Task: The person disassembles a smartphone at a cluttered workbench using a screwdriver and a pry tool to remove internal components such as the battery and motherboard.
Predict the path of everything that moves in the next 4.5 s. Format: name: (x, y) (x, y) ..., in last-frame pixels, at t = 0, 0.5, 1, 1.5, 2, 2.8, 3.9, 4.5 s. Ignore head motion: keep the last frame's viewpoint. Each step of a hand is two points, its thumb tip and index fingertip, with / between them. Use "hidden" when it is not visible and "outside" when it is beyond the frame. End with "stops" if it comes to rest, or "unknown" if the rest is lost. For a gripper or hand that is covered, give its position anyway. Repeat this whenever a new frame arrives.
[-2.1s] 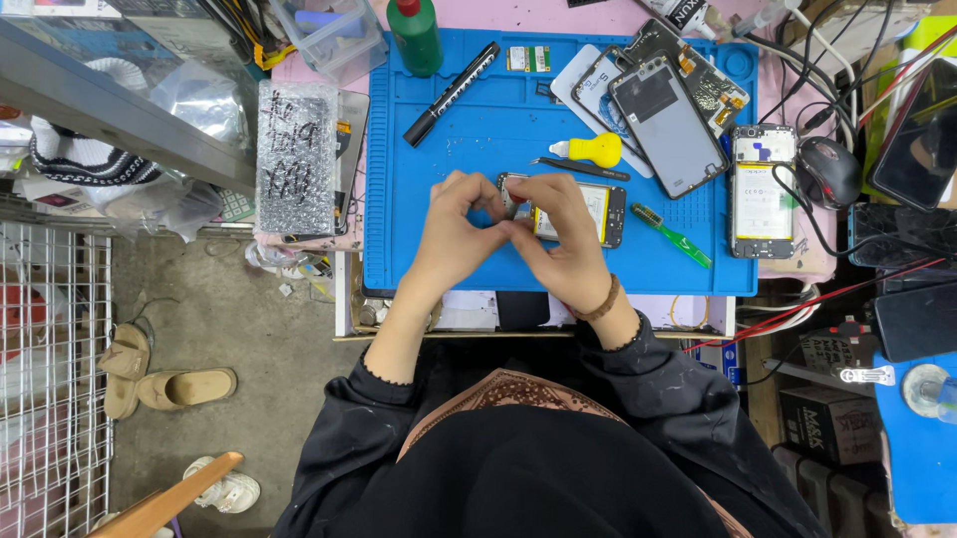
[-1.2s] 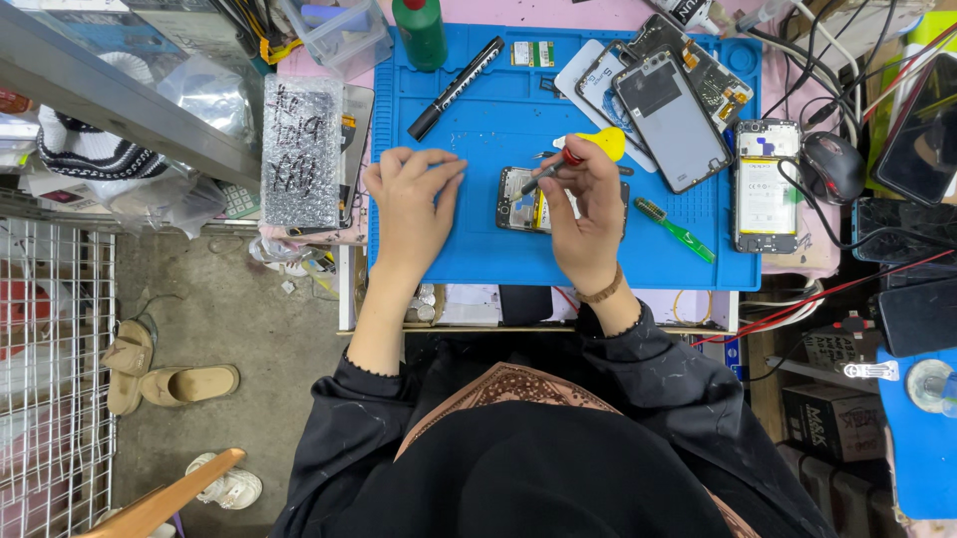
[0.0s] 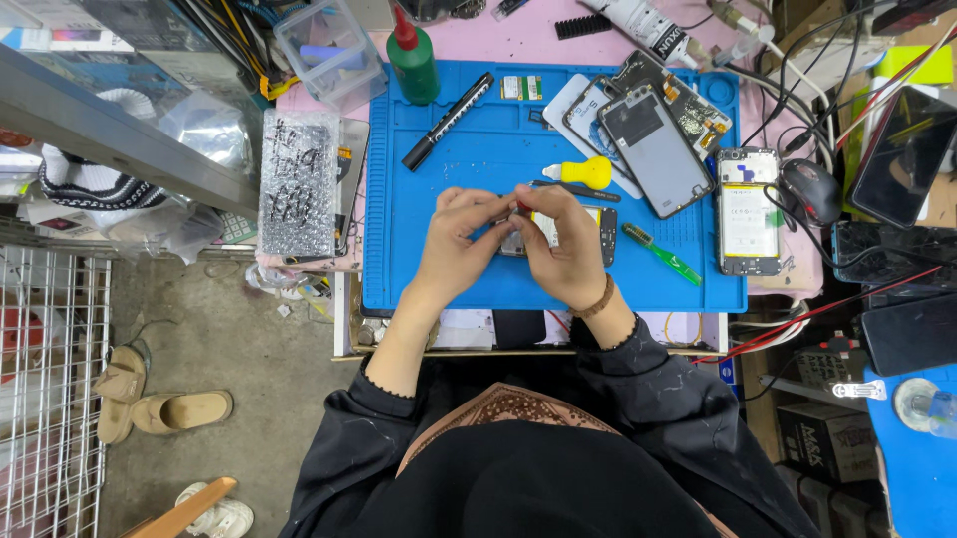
left hand: (513, 225)/(518, 196) (515, 227)/(506, 219) (507, 234)/(501, 210) (509, 229)/(509, 201) (505, 239)/(501, 208) (456, 204)/(453, 198) (508, 223)/(490, 221) (508, 232)/(496, 213)
right hand: (516, 221)/(520, 195) (514, 222)/(517, 201) (508, 223)/(505, 200) (518, 208)/(515, 173) (522, 210)/(530, 174) (523, 207)/(541, 165) (501, 224)/(498, 194) (503, 219)/(504, 180)

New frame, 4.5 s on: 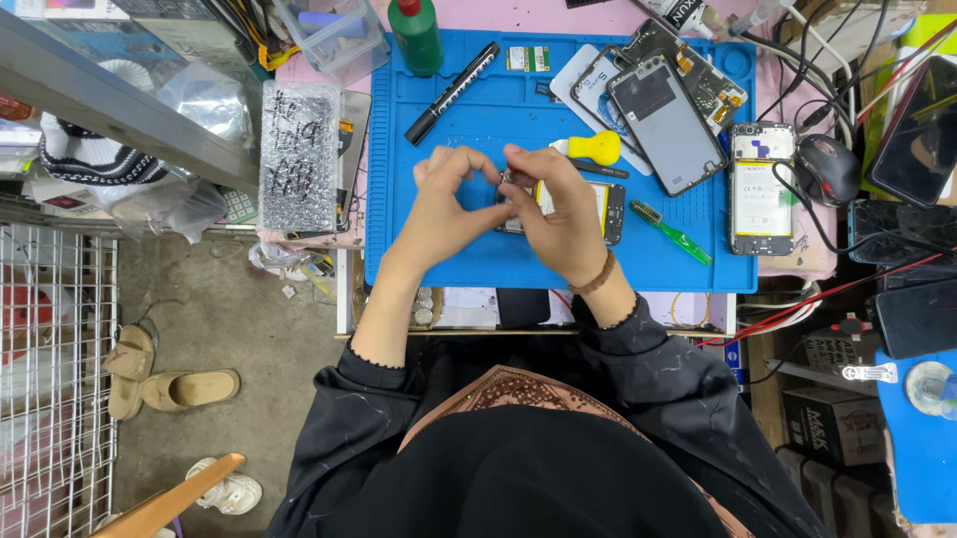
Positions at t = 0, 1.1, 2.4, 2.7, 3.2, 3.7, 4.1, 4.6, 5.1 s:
red-capped precision screwdriver: (508, 175) (522, 176) (517, 145) (510, 139) (503, 146) (512, 142) (509, 141) (512, 132) (531, 134)
left hand: (509, 209)/(496, 189) (489, 215)/(484, 194) (467, 178)/(471, 168) (508, 173)/(507, 147) (514, 158)/(489, 163) (512, 159)/(500, 149) (519, 160)/(499, 143) (506, 172)/(496, 142) (503, 179)/(498, 167)
right hand: (503, 195)/(504, 153) (524, 185)/(536, 146) (513, 156)/(519, 114) (504, 150)/(505, 111) (498, 159)/(497, 120) (503, 151)/(507, 117) (508, 150)/(507, 114) (511, 149)/(509, 108) (538, 140)/(558, 92)

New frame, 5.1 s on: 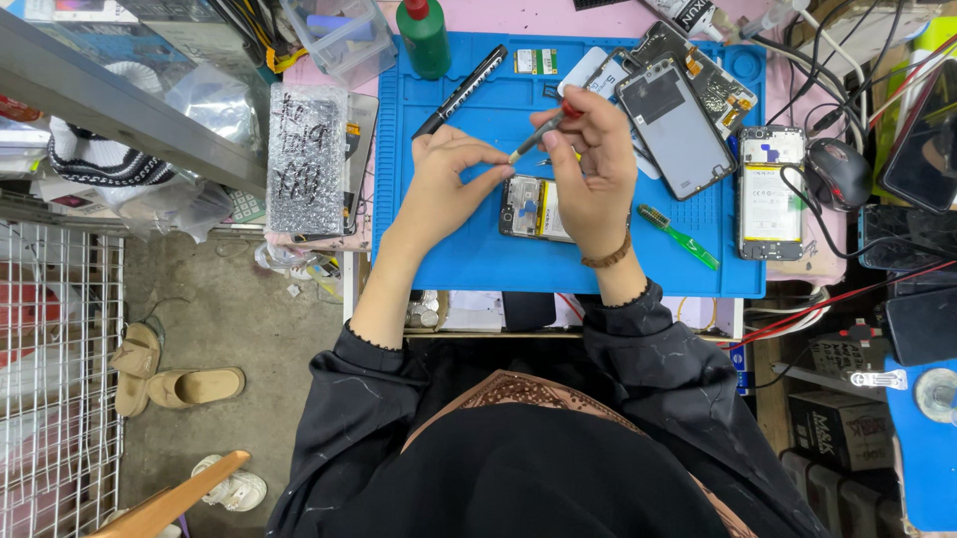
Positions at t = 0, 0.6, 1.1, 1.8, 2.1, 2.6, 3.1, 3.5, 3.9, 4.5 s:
red-capped precision screwdriver: (541, 133) (603, 158) (598, 173) (593, 188) (598, 204) (672, 199) (679, 170) (674, 168) (660, 170) (663, 163)
left hand: (512, 178)/(507, 165) (452, 170)/(455, 155) (506, 227)/(499, 163) (518, 253)/(519, 158) (512, 248)/(521, 164) (511, 247)/(515, 181) (594, 256)/(603, 204) (587, 252)/(601, 208) (586, 252)/(598, 213) (551, 256)/(550, 176)
right hand: (548, 139)/(570, 91) (612, 158)/(652, 116) (601, 173)/(639, 136) (597, 189)/(634, 154) (602, 206)/(645, 177) (678, 198)/(731, 191) (681, 174)/(725, 157) (675, 169)/(715, 152) (660, 176)/(692, 153) (649, 173)/(697, 148)

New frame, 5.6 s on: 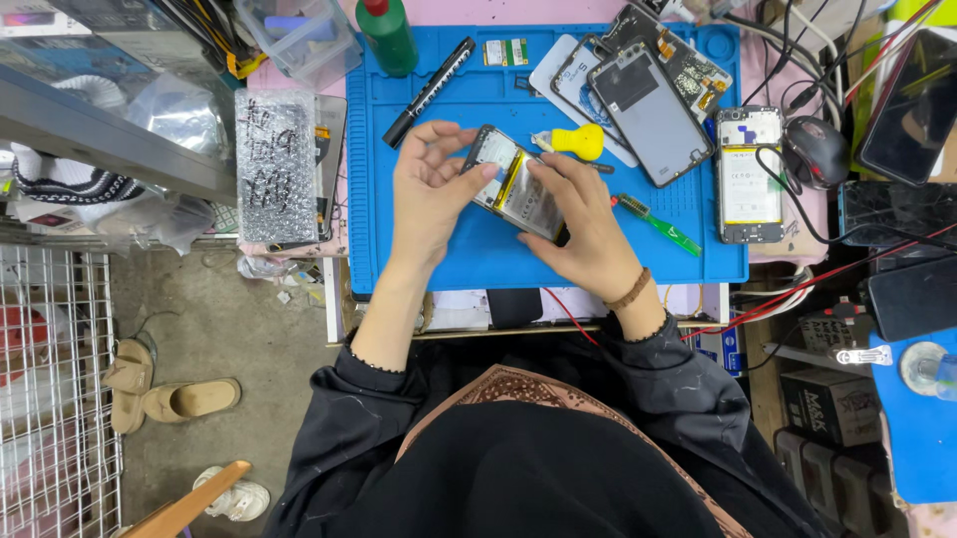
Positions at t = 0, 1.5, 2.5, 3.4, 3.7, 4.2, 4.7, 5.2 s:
opened smartphone chassis: (517, 187) (523, 217) (524, 214) (523, 223) (524, 218) (529, 208) (520, 191) (542, 214)
black and silver motherboard cover: (490, 161) (526, 168) (529, 164) (535, 155) (588, 116) (656, 113) (648, 122) (648, 122)
white phone battery with yellow edges: (529, 197) (522, 233) (525, 232) (522, 240) (523, 234) (531, 223) (528, 207) (553, 218)
left hand: (491, 172)/(458, 124) (521, 205)/(539, 177) (519, 186)/(537, 180) (528, 186)/(540, 190) (527, 194)/(538, 180) (523, 200)/(531, 167) (514, 200)/(503, 146) (502, 260)/(489, 153)
right hand: (521, 244)/(533, 165) (546, 200)/(545, 187) (545, 196)/(545, 184) (554, 172)/(554, 155) (614, 130)/(615, 130) (681, 111)/(679, 109) (514, 255)/(549, 165) (557, 259)/(545, 182)

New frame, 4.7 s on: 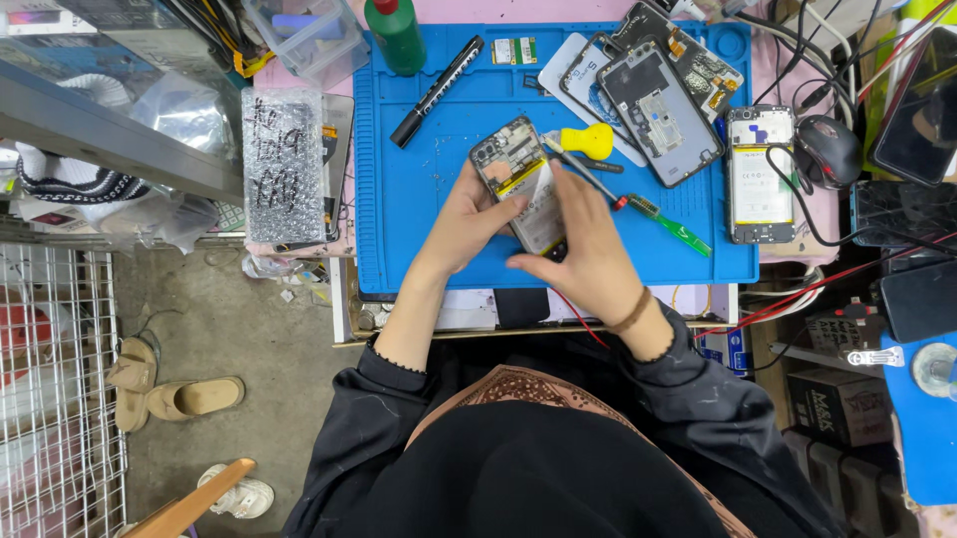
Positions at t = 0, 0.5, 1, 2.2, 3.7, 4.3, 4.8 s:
opened smartphone chassis: (526, 191) (548, 214) (543, 215) (551, 210) (551, 215) (554, 217) (545, 203)
white phone battery with yellow edges: (534, 208) (560, 219) (556, 218) (556, 228) (555, 232) (555, 236) (552, 221)
left hand: (520, 200)/(509, 147) (508, 261)/(496, 154) (514, 252)/(503, 170) (532, 206)/(545, 182) (544, 214)/(553, 195) (544, 217)/(552, 202) (532, 218)/(540, 171)
right hand: (521, 256)/(557, 166) (562, 260)/(551, 183) (581, 201)/(574, 167) (580, 175)/(571, 142) (583, 178)/(576, 129) (584, 182)/(589, 141) (577, 196)/(580, 160)

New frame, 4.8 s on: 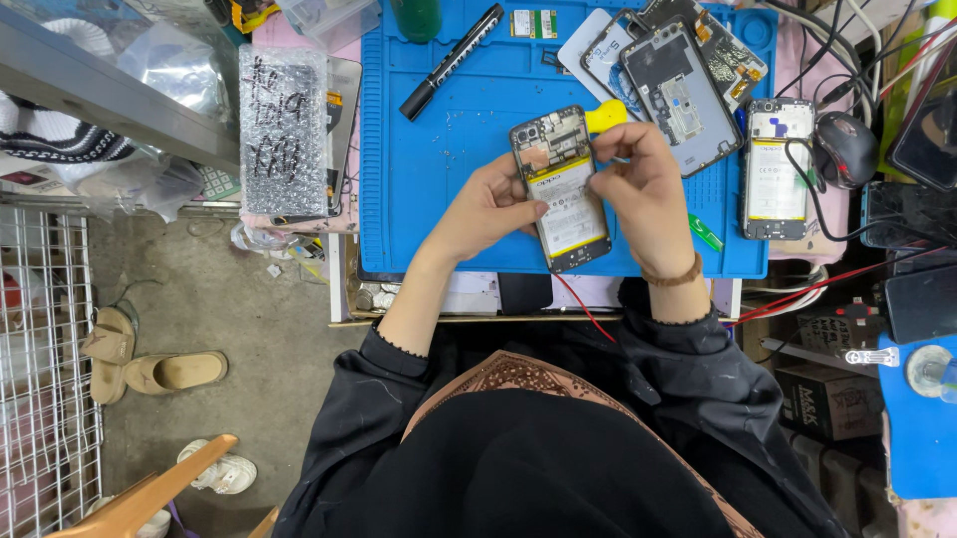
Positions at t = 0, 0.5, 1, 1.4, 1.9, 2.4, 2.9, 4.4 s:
white phone battery with yellow edges: (567, 206) (563, 202) (564, 203) (563, 199) (566, 209) (568, 212) (566, 212) (695, 100)
left hand: (546, 203)/(557, 153) (538, 198)/(547, 148) (539, 177)/(556, 139) (527, 176)/(547, 148) (525, 185)/(549, 161) (537, 182)/(561, 161) (538, 179)/(562, 161) (531, 195)/(550, 156)
right hand: (595, 182)/(602, 144) (580, 255)/(573, 236) (582, 262)/(572, 243) (582, 261)/(575, 246) (576, 232)/(583, 212) (579, 261)/(577, 239) (575, 264)/(569, 244) (731, 116)/(721, 117)

